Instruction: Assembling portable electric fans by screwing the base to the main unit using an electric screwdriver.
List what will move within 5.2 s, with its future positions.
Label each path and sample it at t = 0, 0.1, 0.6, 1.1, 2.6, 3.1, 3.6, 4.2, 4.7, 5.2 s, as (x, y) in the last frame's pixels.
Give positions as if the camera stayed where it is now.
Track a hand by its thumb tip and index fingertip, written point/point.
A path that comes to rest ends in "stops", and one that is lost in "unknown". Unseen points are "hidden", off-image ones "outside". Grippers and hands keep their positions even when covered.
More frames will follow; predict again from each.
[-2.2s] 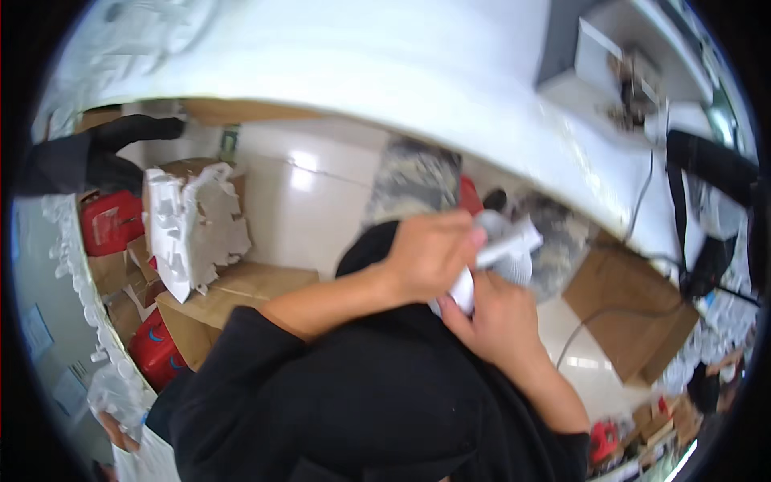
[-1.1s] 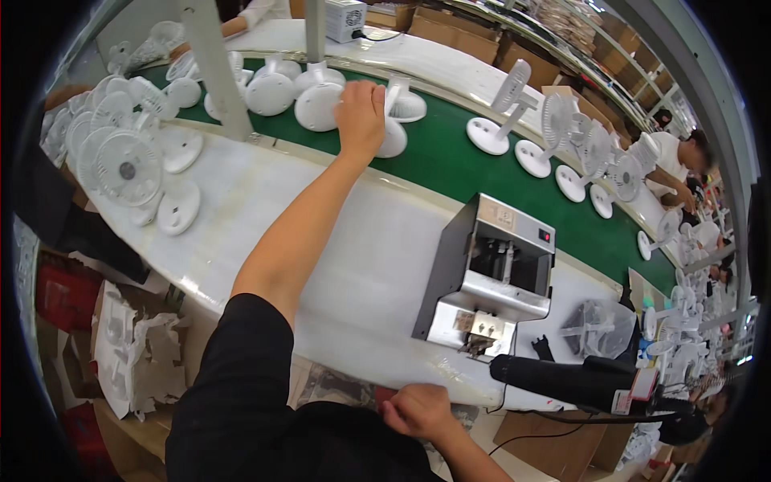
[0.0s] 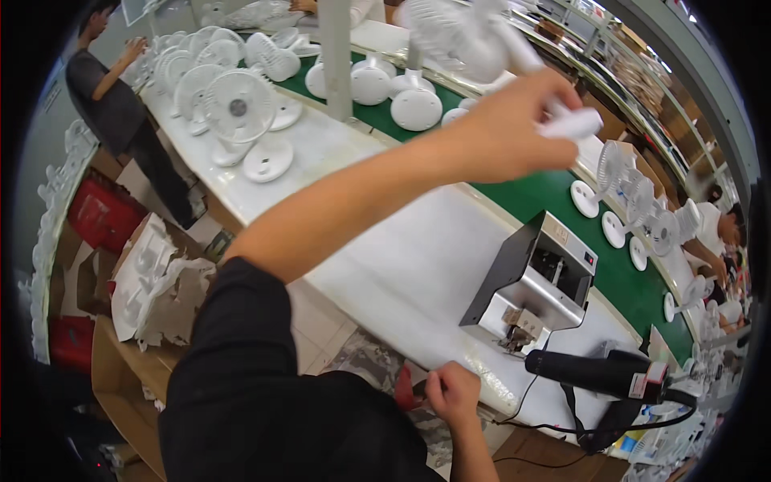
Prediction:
white portable fan: (500, 58) (438, 138) (362, 390) (428, 387) (424, 381) (301, 304) (507, 145) (499, 135) stops
white portable fan: (600, 178) (600, 178) (600, 178) (600, 178) (600, 178) (600, 178) (600, 178) (590, 157) (585, 140) (407, 249)
black electric screwdriver: (599, 375) (599, 375) (599, 375) (617, 379) (525, 392) (609, 420) (615, 424) (616, 413) (620, 416) (589, 420)
left hand: (564, 158)/(566, 109) (427, 130)/(448, 78) (341, 379)/(354, 346) (421, 379)/(432, 355) (423, 375)/(433, 350) (306, 260)/(374, 217) (507, 164)/(516, 148) (597, 163)/(605, 152) (604, 70)/(614, 59) (426, 199)/(435, 180)
right hand: (431, 377)/(436, 383) (434, 379)/(438, 384) (592, 388)/(623, 350) (671, 395)/(683, 332) (575, 422)/(588, 345) (630, 429)/(647, 375) (623, 432)/(634, 389) (630, 420)/(639, 385) (633, 430)/(646, 381) (627, 440)/(651, 361)

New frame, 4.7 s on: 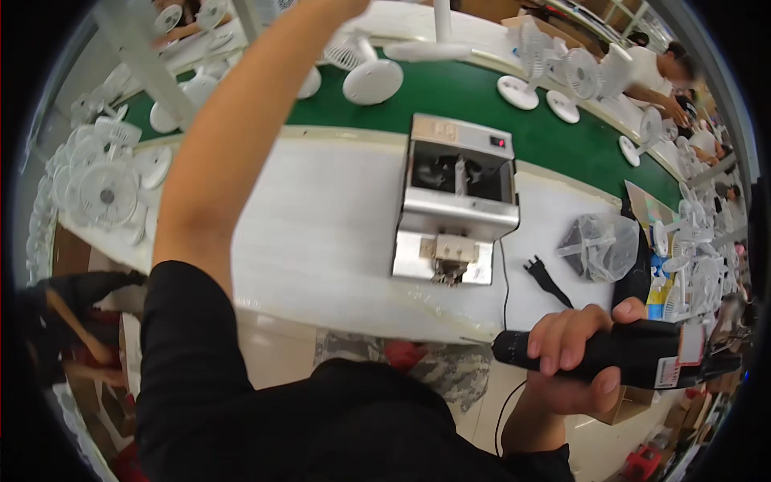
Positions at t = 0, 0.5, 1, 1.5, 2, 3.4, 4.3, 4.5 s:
white portable fan: (436, 34) (306, 240) (251, 279) (247, 357) (388, 359) (398, 342) (399, 352) (401, 352)
black electric screwdriver: (600, 351) (556, 366) (555, 366) (567, 340) (533, 355) (401, 324) (511, 284) (496, 274)
left hand: outside (291, 189)/(295, 163) (254, 315)/(231, 276) (248, 396)/(227, 342) (378, 364)/(377, 344) (398, 351)/(393, 343) (389, 351)/(398, 346) (392, 353)/(398, 348)
right hand: (615, 379)/(622, 298) (609, 392)/(619, 280) (611, 394)/(615, 295) (619, 353)/(612, 268) (601, 400)/(589, 313) (413, 366)/(389, 296) (582, 340)/(560, 212) (567, 291)/(522, 208)

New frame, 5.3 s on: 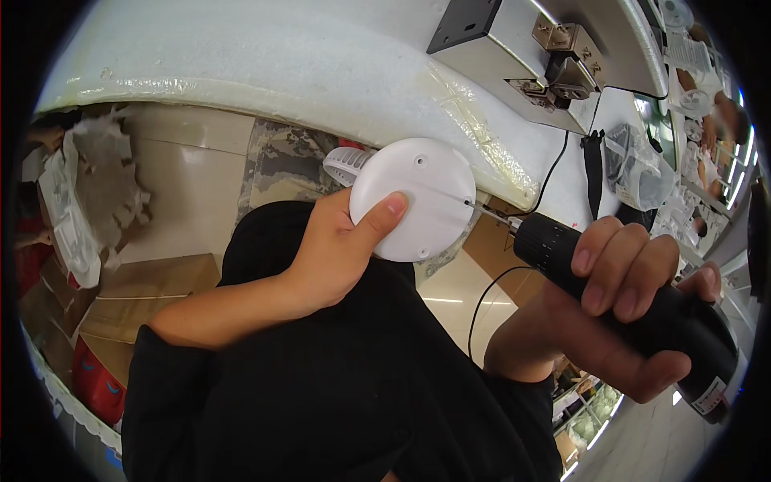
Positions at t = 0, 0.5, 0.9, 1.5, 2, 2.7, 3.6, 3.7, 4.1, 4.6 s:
white portable fan: (410, 199) (408, 196) (427, 230) (448, 219) (421, 215) (415, 196) (407, 186) (408, 189) (432, 231) (432, 221)
black electric screwdriver: (624, 301) (594, 300) (610, 444) (739, 295) (740, 255) (671, 287) (662, 341) (674, 387) (729, 320) (692, 343)
left hand: (395, 199)/(406, 203) (397, 196)/(410, 196) (423, 219)/(410, 198) (410, 225)/(420, 197) (394, 217)/(397, 192) (393, 198)/(390, 185) (403, 239)/(386, 188) (404, 247)/(389, 198) (404, 253)/(403, 230) (396, 223)/(400, 224)
right hand: (649, 405)/(705, 279) (620, 410)/(662, 299) (597, 477)/(717, 393) unknown

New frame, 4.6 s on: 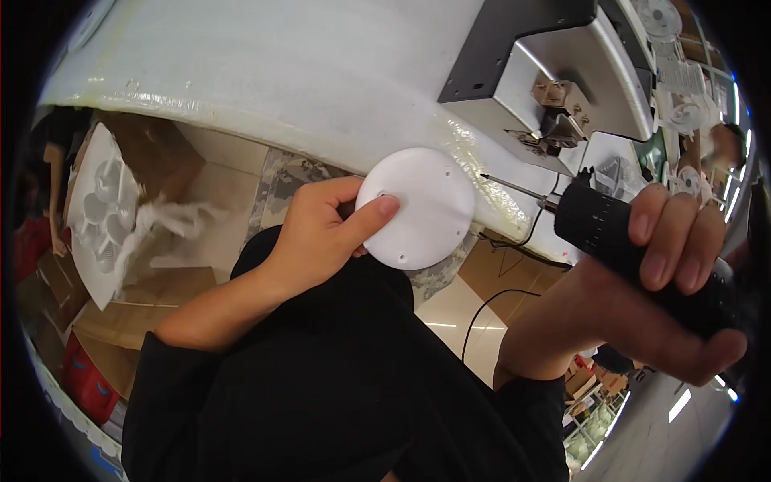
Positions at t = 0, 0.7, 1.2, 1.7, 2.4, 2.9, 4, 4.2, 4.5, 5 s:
white portable fan: (416, 208) (414, 204) (415, 199) (356, 208) (363, 273) (380, 273) (356, 249) (406, 232) (422, 265) (402, 237)
black electric screwdriver: (648, 255) (591, 191) (659, 263) (698, 203) (697, 229) stops
left hand: (383, 207)/(388, 212) (392, 200)/(385, 210) (391, 198)/(385, 209) (288, 177)/(322, 180) (300, 242)/(332, 241) (348, 262)/(340, 280) (341, 202)/(355, 203) (344, 202)/(368, 165) (409, 255)/(432, 190) (382, 256)/(394, 185)
right hand: (722, 376)/(741, 270) (691, 320)/(687, 127) (632, 345)/(660, 123) (715, 183)/(708, 126) (396, 312)/(409, 314) (337, 314)/(371, 318) (353, 261)/(373, 279) (453, 212)/(424, 230) (490, 204)/(443, 201) (472, 221)/(423, 217)

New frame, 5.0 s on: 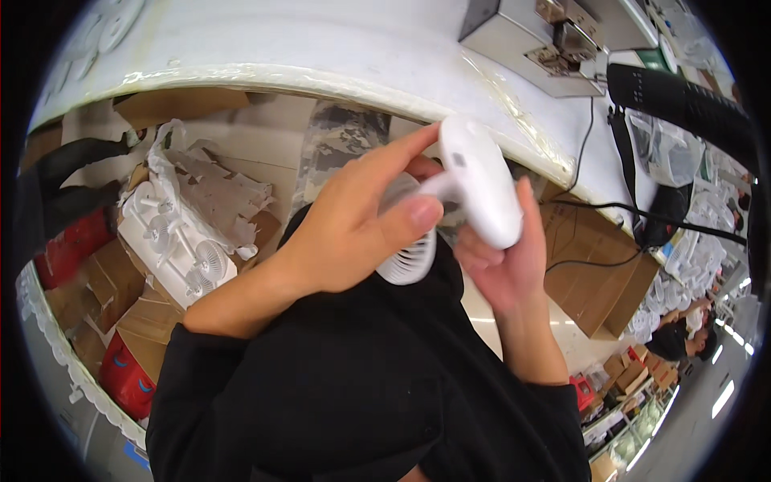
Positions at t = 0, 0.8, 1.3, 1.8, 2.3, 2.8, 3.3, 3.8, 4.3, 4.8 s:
white portable fan: (455, 199) (387, 224) (71, 193) hidden hidden hidden hidden hidden hidden hidden
black electric screwdriver: (677, 106) (677, 106) (677, 106) (677, 106) (677, 106) (677, 106) (677, 106) hidden (721, 121) (702, 157)
left hand: (436, 208)/(441, 137) (363, 195)/(359, 201) unknown
right hand: (523, 185)/(474, 183) (365, 255)/(390, 249) (412, 278)/(421, 267) (449, 145)/(457, 154) (449, 148)/(455, 151) (451, 136)/(458, 146) (696, 168)/(706, 123) unknown

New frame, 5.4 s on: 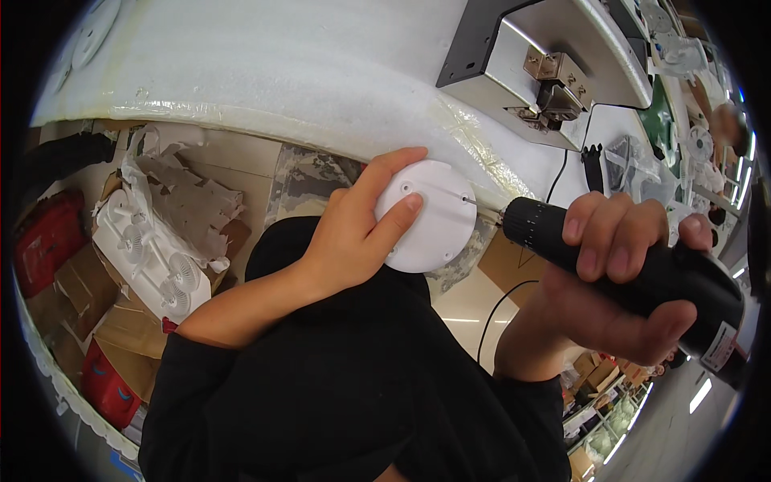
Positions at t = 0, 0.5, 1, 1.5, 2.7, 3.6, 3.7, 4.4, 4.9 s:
white portable fan: (425, 216) (424, 213) (431, 226) (425, 214) (421, 209) (429, 197) (428, 199) (436, 201) (438, 198)
black electric screwdriver: (626, 268) (617, 284) (703, 302) (698, 225) (597, 229) (709, 203) (705, 207) (660, 235) (752, 240)
left hand: (409, 203)/(413, 160) (411, 204)/(414, 162) (411, 202)/(407, 155) (397, 192)/(403, 152) (411, 188)/(417, 153) (408, 223)/(392, 145) (407, 225)/(393, 146) (418, 210)/(419, 149) (419, 216)/(412, 144)
right hand: (675, 349)/(696, 226) (638, 361)/(652, 251) unknown

